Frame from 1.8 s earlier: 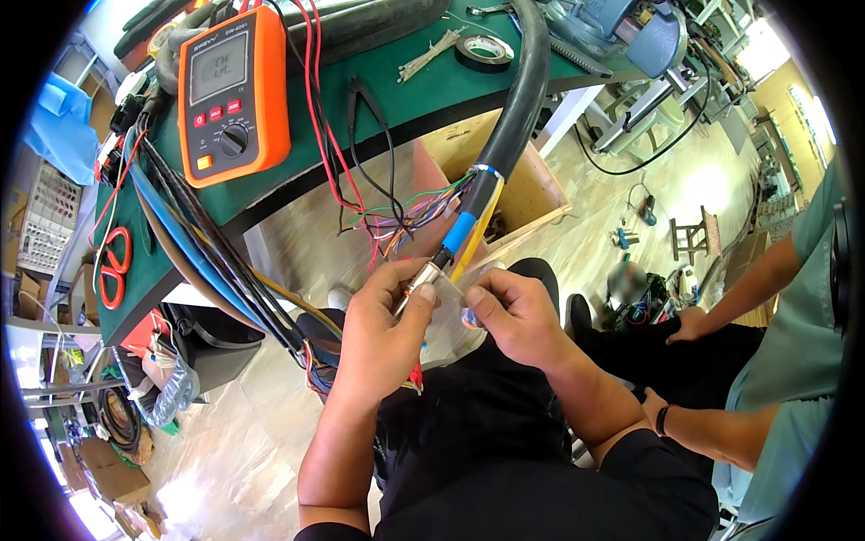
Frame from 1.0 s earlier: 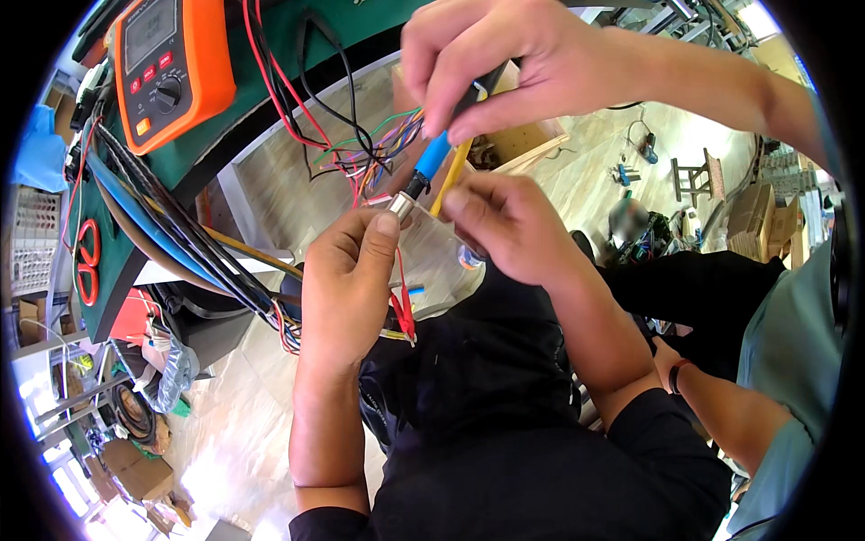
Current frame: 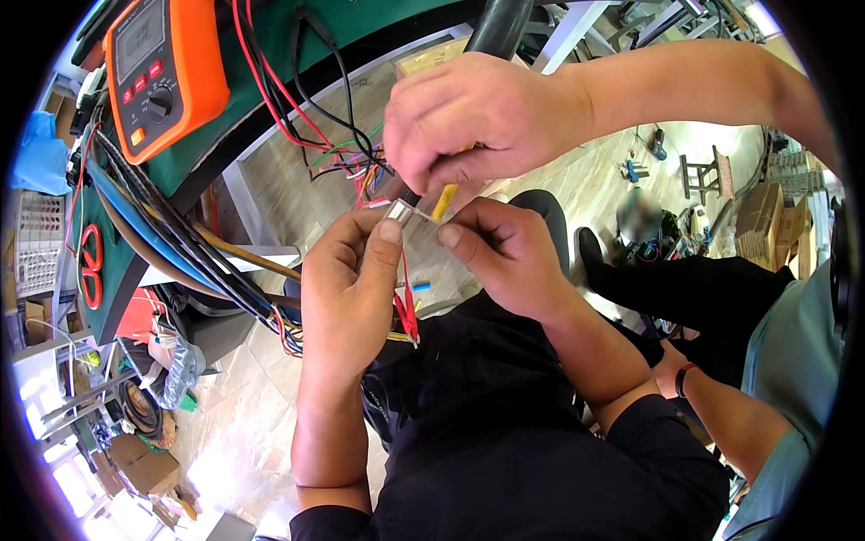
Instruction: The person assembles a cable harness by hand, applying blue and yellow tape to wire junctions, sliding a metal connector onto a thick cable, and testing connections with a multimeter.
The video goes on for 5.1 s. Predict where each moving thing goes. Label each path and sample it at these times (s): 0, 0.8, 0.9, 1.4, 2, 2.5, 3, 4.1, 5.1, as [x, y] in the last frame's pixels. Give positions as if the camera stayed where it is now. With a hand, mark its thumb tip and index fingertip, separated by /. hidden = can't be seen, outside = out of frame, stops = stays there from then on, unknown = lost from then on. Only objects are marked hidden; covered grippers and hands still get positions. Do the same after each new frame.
thick black cable: [497, 34] [504, 8] [505, 5] [457, 125] [459, 120] [486, 59] [489, 48] [485, 60] [482, 66]
white zip tie: [423, 215] [430, 222] [430, 222] [426, 229] [439, 243] [438, 228] stops
left hand: [390, 223]/[397, 227] [403, 237]/[393, 201] [403, 236]/[393, 200] [397, 228]/[408, 205] [406, 226]/[420, 209] [411, 225]/[409, 216] [404, 232]/[393, 212] [409, 234]/[388, 215] [405, 231]/[403, 220]
right hand: [444, 238]/[448, 242] [454, 210]/[436, 192] [451, 213]/[433, 188] [423, 210]/[408, 184] [422, 222]/[409, 203] [447, 206]/[453, 214] [381, 155]/[390, 146] [443, 211]/[453, 211] [437, 214]/[445, 207]

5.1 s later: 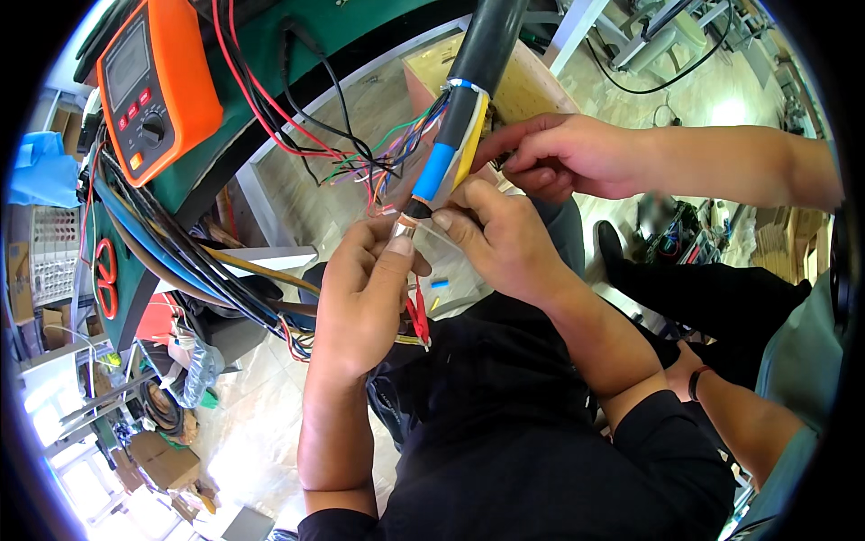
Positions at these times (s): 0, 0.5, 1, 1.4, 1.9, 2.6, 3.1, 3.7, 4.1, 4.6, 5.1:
left hand: [405, 241]/[406, 227] [406, 238]/[404, 242] [412, 238]/[397, 216] [412, 238]/[396, 213] [409, 238]/[396, 213] [411, 238]/[393, 214] [397, 228]/[403, 238] [412, 239]/[395, 238] [418, 239]/[391, 230] [408, 236]/[396, 230] [408, 233]/[389, 210]
right hand: [441, 220]/[450, 212] [435, 224]/[449, 216] [438, 226]/[447, 218] [468, 210]/[467, 199] [457, 229]/[463, 228] [447, 224]/[454, 225] [451, 251]/[463, 224] [451, 247]/[468, 241] [451, 232]/[456, 241] [467, 224]/[473, 221] [439, 205]/[442, 197]

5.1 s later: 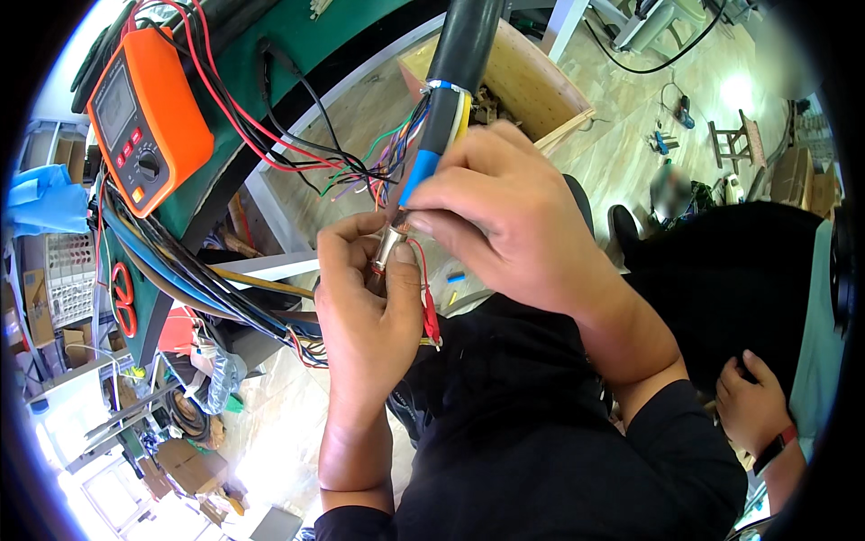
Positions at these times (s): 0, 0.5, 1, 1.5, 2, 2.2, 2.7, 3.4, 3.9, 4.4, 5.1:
silver metal connector: [388, 246] [389, 245] [392, 239] [390, 240] [396, 244] [396, 243] [397, 242] [405, 242] stops
strip of black tape: [401, 216] hidden hidden hidden [423, 226] [423, 227] [424, 227] [430, 229] [434, 232] [436, 235] [448, 241]
left hand: [401, 243]/[382, 220] [404, 248]/[382, 220] [394, 241]/[392, 212] [395, 236]/[388, 216] [401, 240]/[396, 214] [400, 240]/[396, 214] [400, 240]/[398, 212] [405, 244]/[403, 210] stops
right hand: [427, 215]/[428, 207] [360, 154]/[359, 148] [424, 235]/[399, 218] [419, 236]/[412, 242] [435, 243]/[444, 240] [437, 240]/[440, 235] [441, 241]/[442, 239] [447, 243]/[449, 245] [453, 248]/[458, 249] [456, 251]/[466, 255] [477, 262]/[489, 267]

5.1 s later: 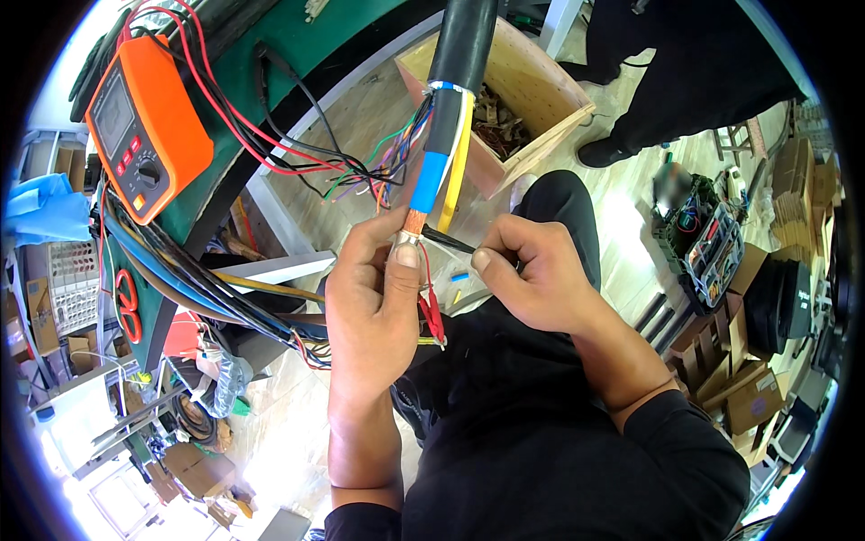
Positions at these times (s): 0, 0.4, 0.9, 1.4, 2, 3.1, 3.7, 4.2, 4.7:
strip of black tape: [449, 241] [500, 241] hidden hidden hidden hidden hidden hidden hidden
white zip tie: [439, 250] [437, 248] [443, 246] [449, 245] [455, 246] [450, 247] [455, 245] [452, 246] [459, 242]
left hand: [407, 243]/[409, 213] [396, 241]/[396, 216] [395, 244]/[398, 221] [400, 244]/[400, 215] [403, 243]/[404, 212] [391, 248]/[391, 220] [393, 246]/[406, 267] [392, 243]/[392, 249] [405, 251]/[400, 266]
right hand: [479, 261]/[491, 266] [534, 252]/[527, 245] [602, 250]/[604, 242] [625, 255]/[623, 253] [521, 196]/[490, 159] [406, 214]/[418, 200] [403, 208]/[422, 195] stops

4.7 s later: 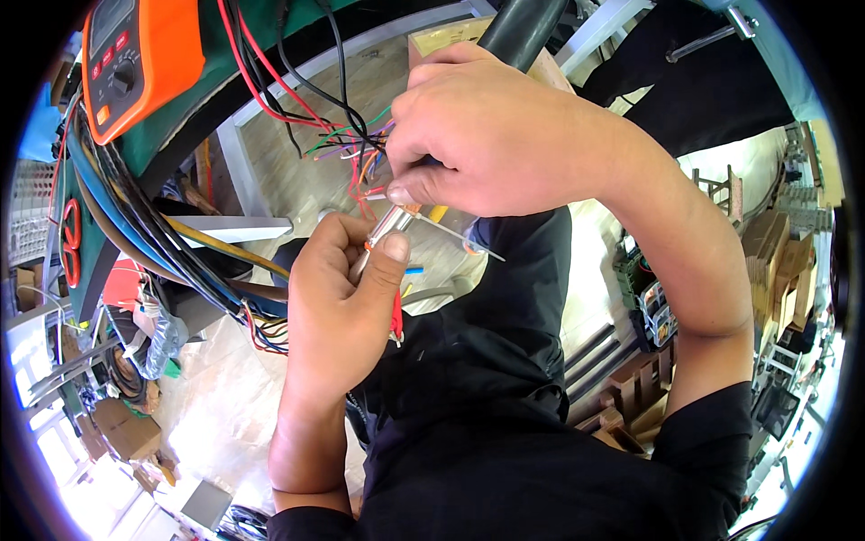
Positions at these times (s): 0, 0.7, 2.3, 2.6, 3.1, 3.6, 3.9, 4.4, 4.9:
silver metal connector: [391, 226] [378, 233] [373, 235] [375, 235] [376, 235] [377, 232] stops
thick black cable: [510, 43] [490, 55] [476, 56] [483, 57] [487, 58] [490, 53] [494, 51] stops
white zip tie: [457, 235] [439, 235] hidden hidden [456, 223] [411, 218] stops
left hand: [397, 234]/[384, 249] [357, 234]/[387, 259] [376, 237]/[380, 251] [387, 240]/[371, 243] [351, 236]/[389, 260] [357, 239]/[386, 249] [367, 232]/[387, 244] [396, 225]/[390, 206] [396, 237]/[388, 197]
right hand: [407, 187]/[434, 172] [408, 181]/[420, 175] [419, 165]/[407, 151] [417, 164]/[402, 152] [461, 229]/[481, 208] [431, 229]/[449, 221] [426, 232]/[451, 220] [426, 228]/[447, 221] [430, 233]/[441, 230]

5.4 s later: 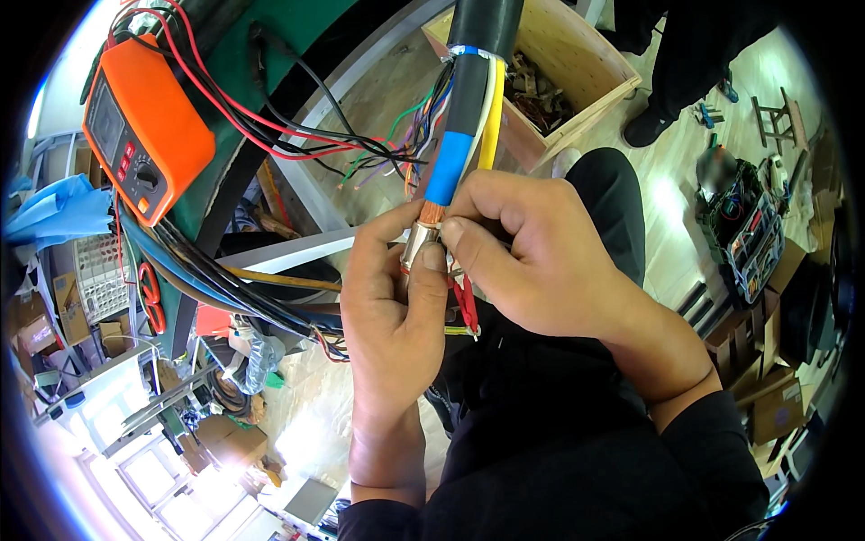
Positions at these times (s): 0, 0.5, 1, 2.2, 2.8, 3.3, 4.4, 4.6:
silver metal connector: [420, 242] [430, 240] [436, 235] [429, 228] [442, 224] [439, 220] [446, 224] [453, 218]
thick black cable: [482, 27] [489, 25] [489, 28] [486, 17] [458, 2] outside outside [496, 6]
white zip tie: [435, 227] [450, 223] [455, 223] [447, 208] hidden hidden hidden [397, 182]
left hand: [434, 247]/[421, 211] [441, 237]/[435, 208] [446, 242]/[437, 214] [435, 236]/[441, 217] [442, 230]/[444, 190] [445, 231]/[442, 204] [454, 231]/[445, 201] [454, 228]/[448, 202]
right hand: [453, 233]/[460, 237] [469, 222]/[478, 234] [471, 219]/[478, 228] [474, 185]/[499, 197] [441, 175]/[439, 168] [426, 171]/[435, 147] [435, 195]/[471, 165] [434, 189]/[463, 179]

